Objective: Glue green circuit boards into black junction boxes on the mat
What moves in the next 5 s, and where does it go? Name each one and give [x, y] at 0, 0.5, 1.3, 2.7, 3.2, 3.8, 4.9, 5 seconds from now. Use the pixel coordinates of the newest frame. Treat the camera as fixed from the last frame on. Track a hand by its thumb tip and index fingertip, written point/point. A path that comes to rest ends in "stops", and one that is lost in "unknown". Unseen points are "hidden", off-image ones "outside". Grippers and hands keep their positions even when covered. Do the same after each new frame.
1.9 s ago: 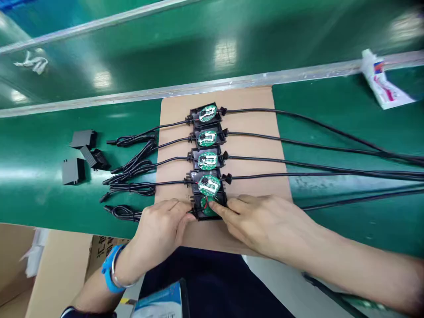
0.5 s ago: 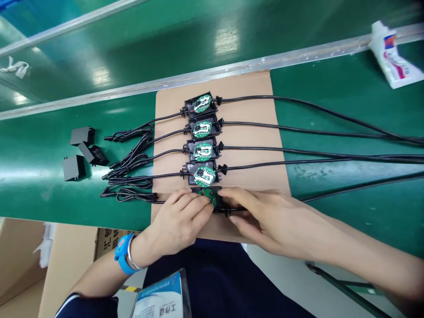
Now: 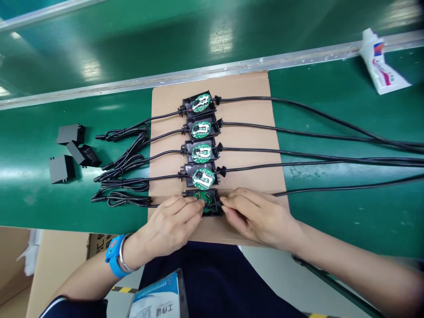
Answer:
black junction box with circuit board and cables: [206, 202] [202, 199] [203, 203] [202, 213] stops
left hand: [196, 217]/[205, 212] [196, 220]/[212, 202] [199, 227]/[212, 207] [173, 184]/[174, 190] [173, 181]/[176, 189] [177, 178]/[183, 178] [193, 188]/[203, 184] [194, 190]/[203, 188]
right hand: [228, 206]/[226, 209] [230, 203]/[227, 209] [231, 204]/[219, 202] [250, 190]/[238, 200] [222, 186]/[207, 173] [215, 188]/[207, 185] [224, 189]/[212, 181] [231, 188]/[223, 185]

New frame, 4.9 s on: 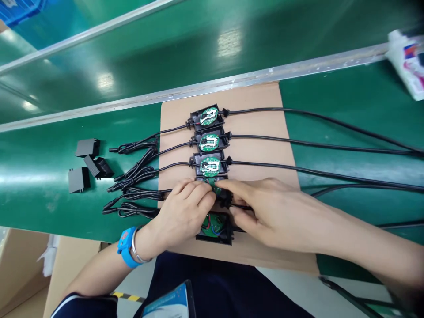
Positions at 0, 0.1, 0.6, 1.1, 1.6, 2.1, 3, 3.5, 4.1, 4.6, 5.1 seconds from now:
black junction box with circuit board and cables: [213, 190] [214, 189] [214, 191] [214, 190] [213, 190] [211, 189] [207, 191] [209, 199] stops
left hand: [202, 203]/[213, 198] [203, 205]/[213, 202] [204, 205]/[215, 202] [202, 205]/[224, 193] [206, 206]/[226, 191] [209, 207]/[225, 192] [189, 192]/[188, 198] [181, 166]/[184, 167] [186, 168]/[183, 173] [186, 168]/[184, 171] [184, 172]/[185, 176]
right hand: [235, 205]/[223, 196] [243, 205]/[234, 201] [242, 195]/[246, 203] [241, 193]/[245, 203] [237, 194]/[238, 198] [238, 191]/[231, 197] [186, 217]/[198, 209] [242, 166]/[237, 165] [234, 167]/[235, 175] [222, 170]/[209, 165] unknown

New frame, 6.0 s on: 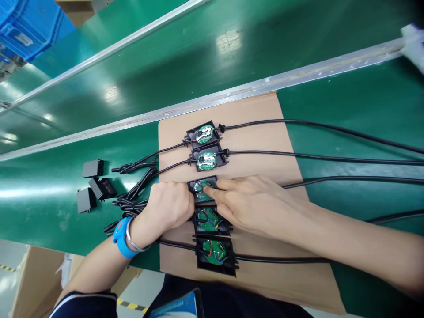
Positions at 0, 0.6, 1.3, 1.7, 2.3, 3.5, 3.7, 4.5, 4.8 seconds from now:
left hand: [185, 192]/[179, 201] [197, 202]/[206, 201] [197, 203]/[214, 194] [196, 203]/[216, 190] [195, 205]/[215, 187] [180, 166]/[180, 161] [178, 163]/[182, 165] [187, 168]/[186, 172] [184, 168]/[187, 171]
right hand: [219, 198]/[210, 195] [237, 198]/[226, 190] [231, 189]/[232, 197] [232, 186]/[232, 194] [231, 184]/[225, 189] [235, 159]/[229, 148] [240, 156]/[233, 154] unknown

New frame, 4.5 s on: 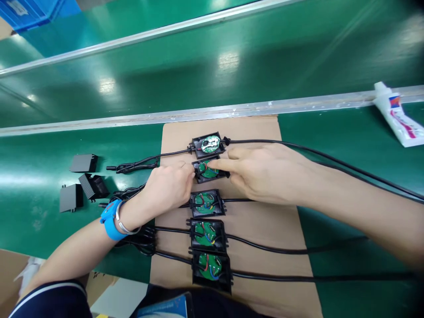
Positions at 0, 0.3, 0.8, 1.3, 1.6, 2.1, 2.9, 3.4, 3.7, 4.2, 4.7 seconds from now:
black junction box with circuit board and cables: [208, 170] [206, 169] [204, 170] [206, 171] [209, 170] [205, 171] [209, 168] [208, 170] [207, 171] [199, 175] [204, 177]
left hand: [190, 175]/[187, 178] [186, 174]/[188, 177] [184, 175]/[185, 177] [181, 174]/[181, 178] [193, 174]/[198, 173] [197, 181]/[206, 180] [198, 181]/[210, 177] [192, 182]/[212, 174] [189, 179]/[209, 172] [184, 173]/[186, 174] [184, 154]/[185, 147]

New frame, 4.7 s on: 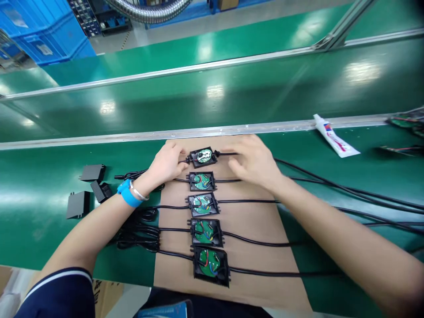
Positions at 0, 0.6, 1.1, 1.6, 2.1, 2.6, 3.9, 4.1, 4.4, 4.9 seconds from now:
left hand: [184, 164]/[185, 159] [191, 157]/[187, 161] [193, 159]/[188, 161] [189, 165]/[191, 167] [188, 161]/[187, 172] [190, 163]/[186, 163] [196, 173]/[205, 170] [196, 174]/[208, 166] [200, 171]/[209, 166] [202, 170]/[211, 162]
right hand: [223, 162]/[214, 158] [224, 150]/[229, 157] [213, 156]/[204, 157] [212, 164]/[205, 170] [214, 165]/[209, 172] [215, 167]/[210, 172] [221, 161]/[226, 167] [221, 161]/[223, 167] [220, 161]/[217, 163] [219, 157]/[218, 162]

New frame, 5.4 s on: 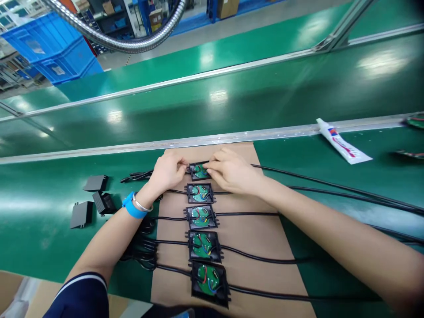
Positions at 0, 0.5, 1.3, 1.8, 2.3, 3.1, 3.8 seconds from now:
black junction box with circuit board and cables: [209, 281] [209, 281] [209, 281] [209, 281] [209, 281] [219, 231] [203, 196]
black junction box with circuit board and cables: [205, 246] [205, 246] [205, 246] [205, 246] [202, 247] [204, 200] [194, 180]
black junction box with circuit board and cables: [201, 216] [201, 216] [201, 216] [197, 226] [197, 236] stops
black junction box with circuit board and cables: [199, 193] [199, 193] [195, 196] [198, 202] [198, 202] hidden hidden
left hand: [184, 168]/[187, 166] [187, 173]/[188, 176] [185, 187]/[186, 187] [187, 214]/[185, 211] [190, 248]/[187, 245] [148, 223]/[144, 216] [145, 261]/[159, 191]
right hand: [209, 168]/[204, 170] [196, 180]/[201, 178] [195, 199]/[193, 187] [197, 227]/[192, 214] [191, 263]/[192, 238] unknown

